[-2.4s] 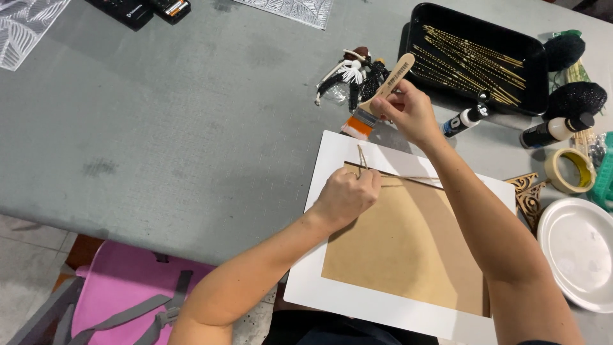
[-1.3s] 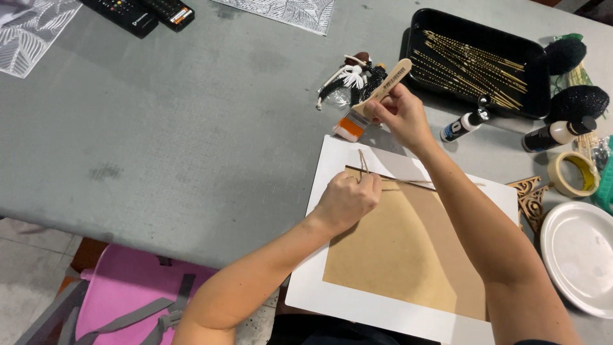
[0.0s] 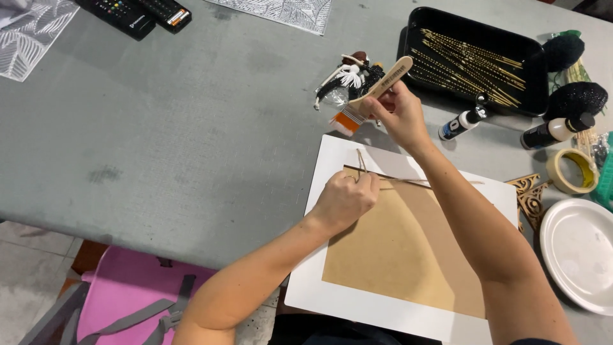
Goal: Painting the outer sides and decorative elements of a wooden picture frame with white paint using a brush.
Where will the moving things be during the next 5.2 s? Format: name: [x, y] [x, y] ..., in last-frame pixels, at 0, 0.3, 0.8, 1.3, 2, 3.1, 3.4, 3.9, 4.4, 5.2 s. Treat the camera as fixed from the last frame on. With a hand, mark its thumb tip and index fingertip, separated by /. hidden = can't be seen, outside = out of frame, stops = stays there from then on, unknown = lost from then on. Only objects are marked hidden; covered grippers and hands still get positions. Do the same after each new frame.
wooden-handled paintbrush with orange bristles: [371, 98] [364, 103] [380, 108] [389, 104] [390, 110] [371, 102] [371, 100] [373, 103] [433, 88] [394, 179]
twine hanging cord of the picture frame: [379, 177] [380, 177] [381, 178] [380, 177] [379, 177] [379, 179] [380, 179] [379, 178] [382, 167] [391, 122]
left hand: [359, 182]/[366, 184] [358, 182]/[365, 183] [360, 180]/[366, 183] [358, 181]/[365, 183] [358, 179]/[364, 181] [357, 180]/[366, 181] [359, 180]/[367, 181] [359, 180]/[366, 181] [367, 165]/[369, 169] [381, 119]/[377, 118]
right hand: [364, 100]/[375, 92] [359, 106]/[369, 97] [373, 113]/[382, 103] [385, 108]/[395, 100] [387, 115]/[396, 104] [368, 107]/[375, 96] [368, 106]/[376, 94] [370, 108]/[381, 96] [423, 90]/[440, 85] [388, 183]/[392, 177]

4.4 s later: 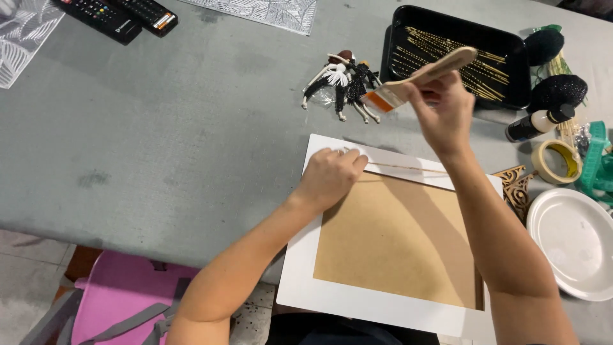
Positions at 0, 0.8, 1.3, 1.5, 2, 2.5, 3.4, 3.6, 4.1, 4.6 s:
wooden-handled paintbrush with orange bristles: [415, 81] [379, 172] [375, 173] [380, 165] [371, 171] [357, 172] [357, 171] [354, 179] [366, 168] [373, 168]
twine hanging cord of the picture frame: [370, 162] [377, 117] stops
left hand: [354, 161]/[357, 164] [368, 115]/[364, 114] stops
right hand: [405, 85]/[422, 78] [374, 176]/[377, 170] [376, 181]/[375, 174] [382, 168]/[381, 162] [371, 174]/[372, 168] [359, 176]/[358, 170] [361, 178]/[359, 173] [357, 186]/[353, 180] [367, 173]/[365, 167] [373, 172]/[373, 169]

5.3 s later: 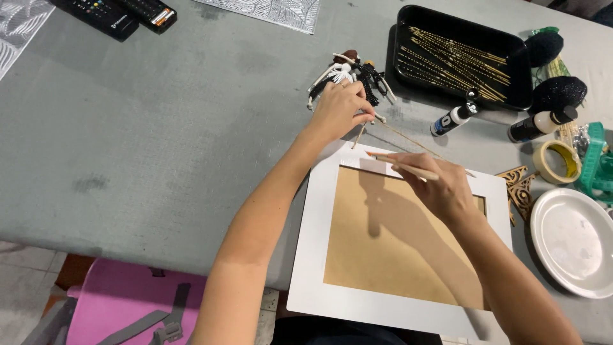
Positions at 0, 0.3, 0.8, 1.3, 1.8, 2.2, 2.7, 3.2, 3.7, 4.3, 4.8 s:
wooden-handled paintbrush with orange bristles: [397, 165] [389, 188] [392, 186] [397, 179] [385, 178] [380, 179] [392, 159] [383, 131] [380, 148] [387, 148] [383, 136]
twine hanging cord of the picture frame: [380, 118] [380, 119] [380, 119] [379, 119] [380, 119] [379, 119] [379, 119] [386, 136] stops
left hand: [371, 118]/[369, 116] [371, 118]/[368, 116] [371, 118]/[368, 116] [370, 118]/[369, 116] [371, 118]/[368, 117] [371, 118]/[368, 117] [372, 118]/[370, 116] [334, 40]/[344, 40] [327, 25]/[336, 22] [324, 21]/[333, 16] [322, 19]/[332, 15]
right hand: [396, 166]/[396, 161] [388, 192]/[387, 189] [393, 189]/[391, 185] [397, 184]/[393, 178] [386, 182]/[385, 177] [381, 183]/[380, 179] [386, 162]/[391, 158] [389, 120]/[372, 128] [384, 140]/[390, 141] [394, 135]/[385, 146] [389, 126]/[395, 131]

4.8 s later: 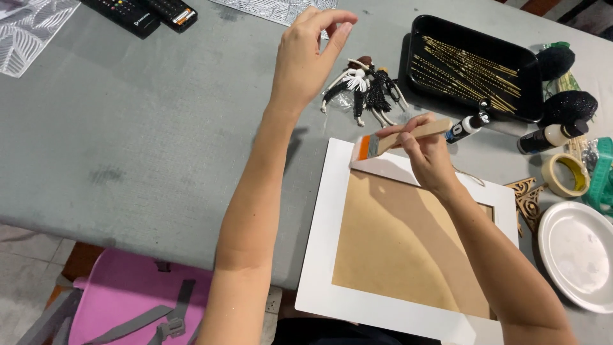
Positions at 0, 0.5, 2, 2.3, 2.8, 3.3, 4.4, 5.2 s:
wooden-handled paintbrush with orange bristles: [397, 140] [396, 157] [365, 127] [365, 127] [370, 101] [360, 112] [369, 109] [378, 110]
left hand: [347, 24]/[355, 21] [344, 19]/[351, 17] [323, 8]/[333, 5] [323, 5]/[332, 1] [315, 2]/outside outside outside/[310, 8] outside/[306, 13]
right hand: [404, 131]/[409, 135] [407, 144]/[410, 150] [365, 125]/[374, 121] [366, 125]/[374, 120] [371, 103]/[379, 100] [358, 112]/[372, 108] [367, 108]/[378, 101] [377, 108]/[390, 103]

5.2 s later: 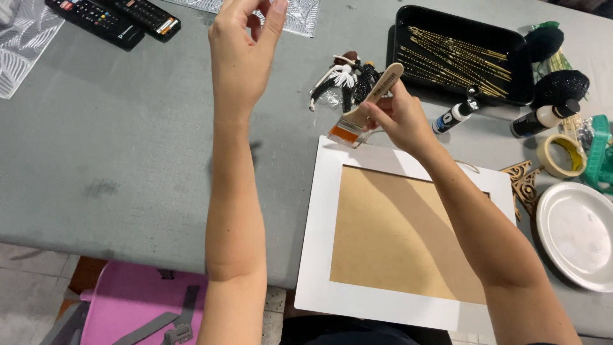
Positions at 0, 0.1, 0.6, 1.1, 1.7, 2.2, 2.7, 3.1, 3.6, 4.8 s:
wooden-handled paintbrush with orange bristles: [365, 106] [359, 123] [405, 125] [429, 128] [470, 88] [369, 105] [362, 102] [366, 99] [368, 101] [389, 109]
twine hanging cord of the picture frame: [393, 133] [393, 133] [393, 133] [390, 130] [389, 151] [378, 184] stops
left hand: outside/[280, 17] outside/[281, 17] [304, 10]/[310, 4] [378, 132]/[369, 132] [381, 150]/[377, 149] [360, 186]/[362, 196] stops
right hand: [364, 105]/[377, 99] [358, 122]/[366, 115] [404, 128]/[420, 120] [429, 127]/[440, 122] [475, 79]/[485, 77] [367, 96]/[372, 90] [360, 98]/[365, 90] [363, 95]/[370, 84] [365, 96]/[374, 87] [384, 104]/[392, 95]

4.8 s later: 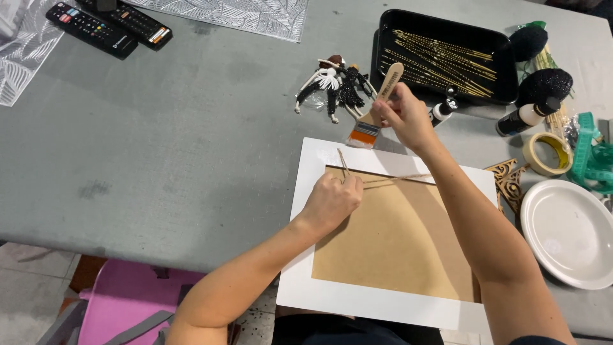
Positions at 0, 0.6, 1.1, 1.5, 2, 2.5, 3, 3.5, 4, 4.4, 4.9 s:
wooden-handled paintbrush with orange bristles: [375, 108] [400, 120] [354, 157] [351, 191] [347, 191] [363, 192] [354, 168] [356, 168] [373, 166] [374, 170] [387, 168]
twine hanging cord of the picture frame: [365, 182] [372, 120] stops
left hand: [345, 186]/[349, 190] [365, 123]/[362, 121] [361, 118]/[358, 118] stops
right hand: [371, 103]/[379, 95] [398, 118]/[408, 104] [356, 160]/[357, 155] [353, 199]/[351, 198] [352, 197]/[350, 194] [370, 207]/[361, 194] [355, 172]/[357, 168] [357, 172]/[361, 170] [373, 168]/[377, 166] [374, 173]/[378, 171] [387, 169]/[388, 167]

